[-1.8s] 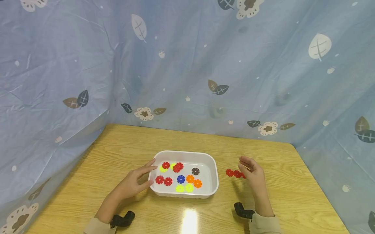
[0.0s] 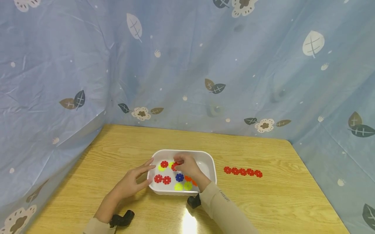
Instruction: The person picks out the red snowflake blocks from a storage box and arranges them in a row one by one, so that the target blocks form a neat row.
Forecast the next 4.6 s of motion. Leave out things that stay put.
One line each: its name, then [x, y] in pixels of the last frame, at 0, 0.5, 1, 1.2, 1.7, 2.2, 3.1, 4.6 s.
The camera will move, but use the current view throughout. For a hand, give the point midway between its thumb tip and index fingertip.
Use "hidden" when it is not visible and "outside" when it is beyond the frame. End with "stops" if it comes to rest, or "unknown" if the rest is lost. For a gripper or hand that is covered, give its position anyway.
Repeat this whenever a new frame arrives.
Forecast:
red snowflake block: [175, 167] [174, 168] [173, 168] [172, 168] [174, 165] [196, 160] [230, 172] [228, 180]
right hand: [174, 164] [174, 168] [173, 168] [172, 168] [174, 165] [198, 160] [233, 172] [230, 172]

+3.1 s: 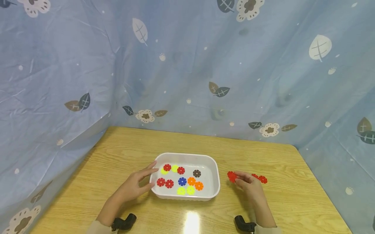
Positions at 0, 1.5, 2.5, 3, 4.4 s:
red snowflake block: [233, 177] [232, 184] stops
right hand: [236, 177] [234, 176] [195, 166] [181, 164] [180, 173]

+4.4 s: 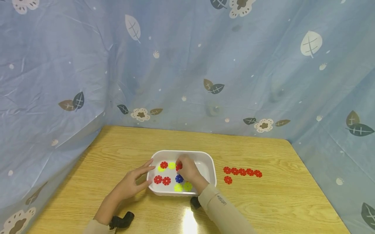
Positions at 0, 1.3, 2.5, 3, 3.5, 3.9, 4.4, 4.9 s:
red snowflake block: [179, 166] [205, 163] [237, 178] stops
right hand: [177, 170] [206, 164] [240, 179] [241, 179] [229, 171] [209, 170] [179, 168] [165, 174]

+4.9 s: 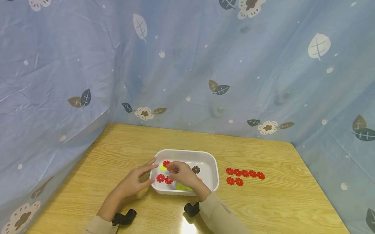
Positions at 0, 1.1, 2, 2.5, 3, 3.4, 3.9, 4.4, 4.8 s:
red snowflake block: [169, 180] [169, 177] [194, 166] [229, 171] [247, 176] [249, 180] stops
right hand: [168, 174] [170, 181] [194, 166] [230, 171] [250, 177] [252, 180] [252, 182] [251, 176] [232, 171]

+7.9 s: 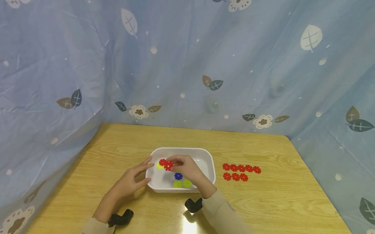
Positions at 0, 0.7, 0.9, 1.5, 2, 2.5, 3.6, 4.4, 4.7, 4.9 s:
red snowflake block: [168, 166] [222, 161] [238, 165] [254, 174] [253, 176] stops
right hand: [168, 166] [224, 162] [239, 165] [257, 175] [258, 177] [257, 169] [182, 155] [163, 159] stops

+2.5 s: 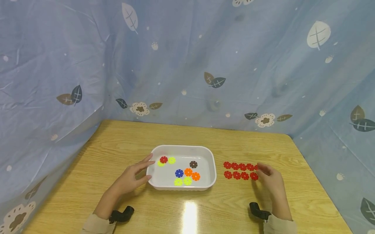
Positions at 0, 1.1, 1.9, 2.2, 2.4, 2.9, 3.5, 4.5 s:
red snowflake block: [163, 159] [163, 159] [163, 159] [163, 160] [163, 160] [162, 161] [159, 164] [194, 158]
right hand: [259, 168] [184, 154] [164, 158] [163, 159] [163, 160] [164, 164] [160, 164] [196, 157]

